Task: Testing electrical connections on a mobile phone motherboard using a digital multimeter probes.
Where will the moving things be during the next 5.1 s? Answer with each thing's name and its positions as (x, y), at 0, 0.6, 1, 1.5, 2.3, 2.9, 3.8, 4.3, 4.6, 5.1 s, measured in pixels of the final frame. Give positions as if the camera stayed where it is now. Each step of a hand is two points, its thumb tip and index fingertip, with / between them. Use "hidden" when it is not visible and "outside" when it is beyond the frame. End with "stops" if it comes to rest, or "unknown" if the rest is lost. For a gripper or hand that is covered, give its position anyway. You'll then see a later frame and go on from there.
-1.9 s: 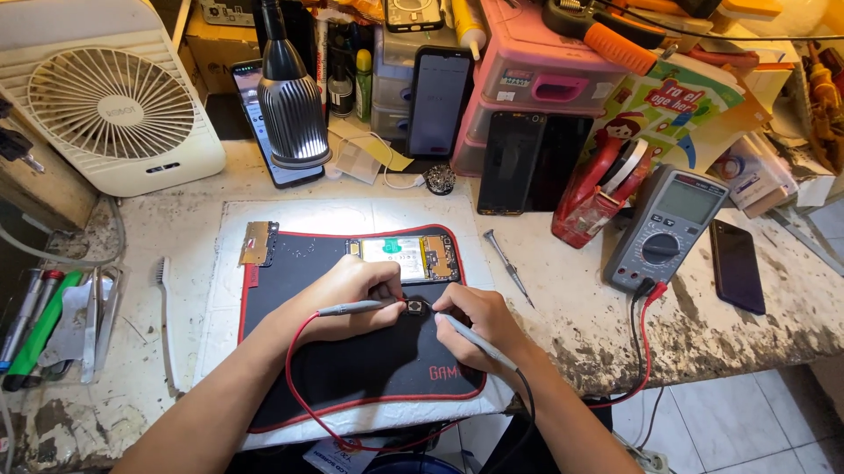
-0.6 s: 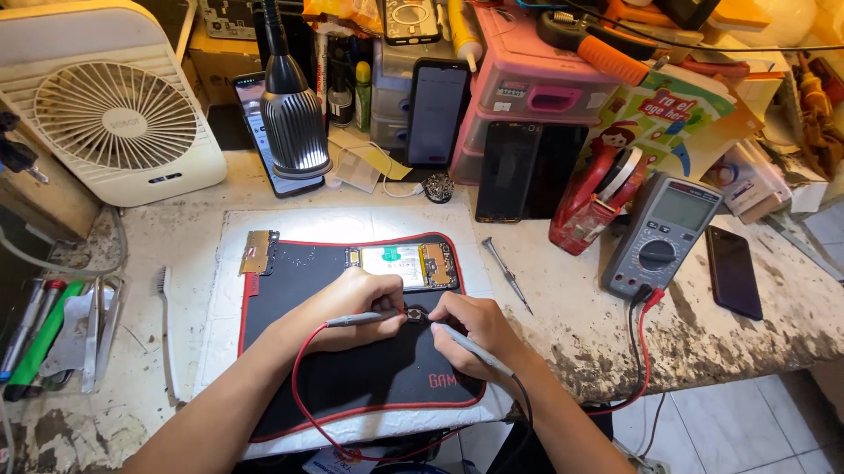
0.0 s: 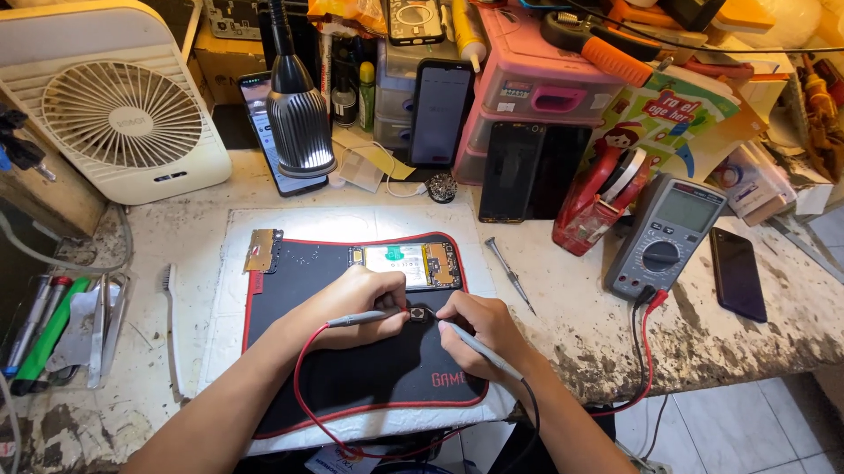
grey multimeter probe with red lead: (357, 317) (367, 317) (368, 318) (367, 317) (365, 315) (366, 315) (365, 315) (346, 303) (329, 292) (335, 290)
grey multimeter probe with black lead: (480, 346) (480, 349) (478, 348) (477, 350) (476, 350) (477, 349) (478, 348) (479, 339) (448, 346) (454, 354)
left hand: (400, 314)/(399, 313) (402, 319)/(397, 313) (404, 322)/(398, 315) (402, 322)/(399, 316) (403, 318)/(396, 313) (403, 320)/(397, 314) (401, 318)/(397, 313) (391, 282)/(395, 280) (368, 257)/(373, 261) (370, 260)/(375, 260)
right hand: (443, 320)/(444, 320) (440, 326)/(442, 323) (439, 327)/(442, 325) (438, 328)/(440, 324) (437, 329)/(440, 326) (437, 328)/(440, 326) (437, 328)/(438, 329) (448, 300)/(435, 299) (419, 324)/(418, 304) (424, 318)/(419, 315)

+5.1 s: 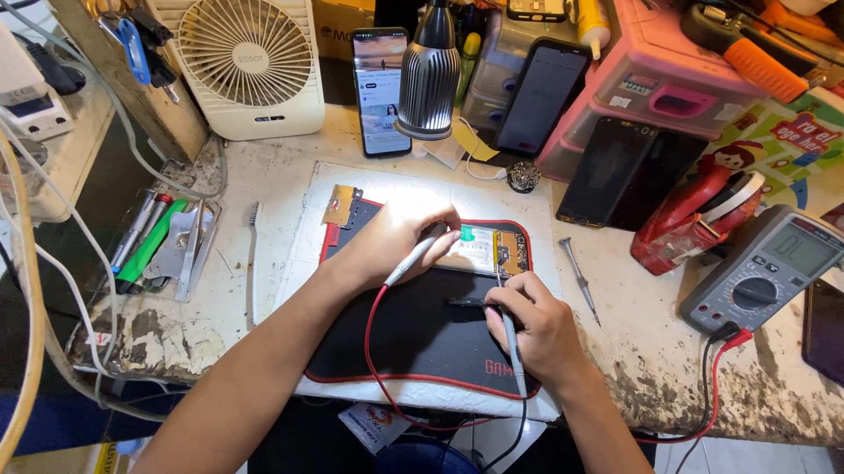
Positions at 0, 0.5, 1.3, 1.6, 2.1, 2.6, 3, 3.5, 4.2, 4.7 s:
grey multimeter probe with red lead: (410, 259) (414, 277) (409, 275) (412, 278) (412, 277) (410, 282) (415, 281) (369, 219) (335, 186) (402, 225)
grey multimeter probe with black lead: (513, 348) (547, 347) (545, 367) (559, 360) (545, 353) (539, 355) (557, 371) (511, 361) (433, 356) (545, 303)
small black phone speaker module: (471, 303) (510, 286) (465, 316) (464, 317) (464, 317) (464, 317) (464, 317) (460, 319) (379, 309) (384, 313)
left hand: (451, 236)/(455, 237) (477, 285)/(470, 264) (434, 305)/(436, 295) (434, 313)/(436, 307) (431, 312)/(435, 306) (436, 314)/(436, 308) (444, 316)/(442, 310) (428, 184)/(430, 200) (391, 153)/(400, 159) (422, 207)/(423, 211)
right hand: (488, 305)/(484, 301) (531, 302)/(539, 297) (507, 329)/(498, 322) (504, 333)/(490, 341) (495, 326)/(485, 337) (497, 329)/(488, 338) (508, 326)/(494, 330) (466, 333)/(465, 307) (391, 316)/(384, 296) (495, 266)/(457, 249)

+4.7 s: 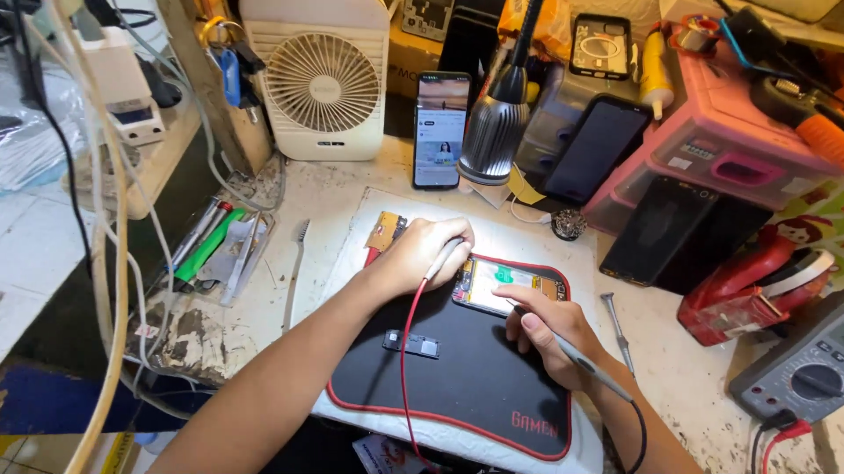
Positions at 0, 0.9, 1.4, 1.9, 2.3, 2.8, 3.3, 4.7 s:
grey multimeter probe with red lead: (442, 259) (439, 264) (440, 271) (436, 268) (436, 261) (444, 272) (449, 282) (491, 322)
grey multimeter probe with black lead: (583, 361) (599, 342) (589, 330) (583, 331) (617, 301) (613, 293) (594, 299) (533, 273)
opened phone with exposed battery and motherboard: (508, 288) (506, 304) (503, 301) (507, 300) (512, 304) (518, 306) stops
left hand: (464, 245)/(464, 249) (471, 252)/(466, 266) (478, 268)/(469, 286) (472, 275)/(474, 270) (465, 249)/(461, 244) (476, 259)/(475, 256) (484, 261)/(487, 252) (516, 316)/(534, 276)
right hand: (533, 315)/(495, 291) (551, 293)/(524, 270) (547, 285)/(526, 268) (545, 293)/(533, 277) (553, 273)/(547, 277) (552, 278)/(548, 278) (552, 274)/(547, 275) (513, 301)/(510, 282)

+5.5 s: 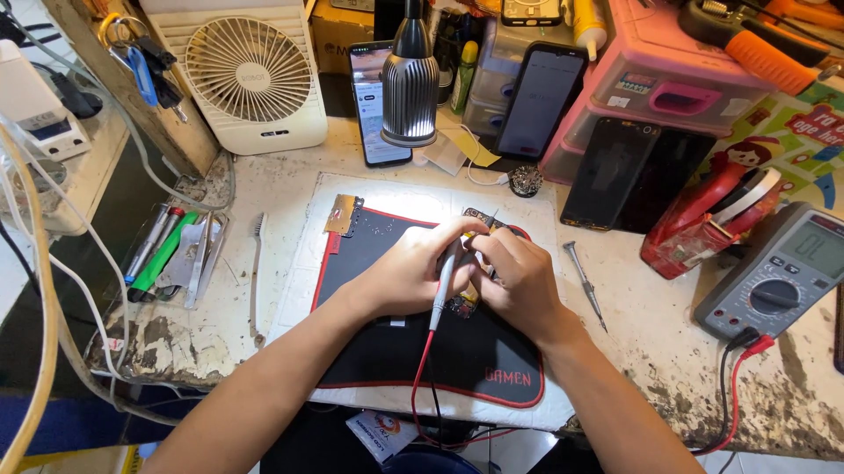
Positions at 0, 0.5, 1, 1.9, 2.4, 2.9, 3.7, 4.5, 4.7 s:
grey multimeter probe with red lead: (443, 286) (383, 235) (423, 239) stops
grey multimeter probe with black lead: (483, 257) (556, 255) (574, 231) (573, 251) (554, 283) (547, 289) stops
left hand: (472, 269)/(488, 230) (434, 215)/(454, 210) (448, 224)/(449, 218) (452, 241)/(446, 238) stops
right hand: (471, 255)/(472, 250) (526, 225)/(518, 230) (555, 210)/(529, 201) (536, 252)/(518, 262) (503, 304)/(495, 307) (497, 306)/(491, 310) stops

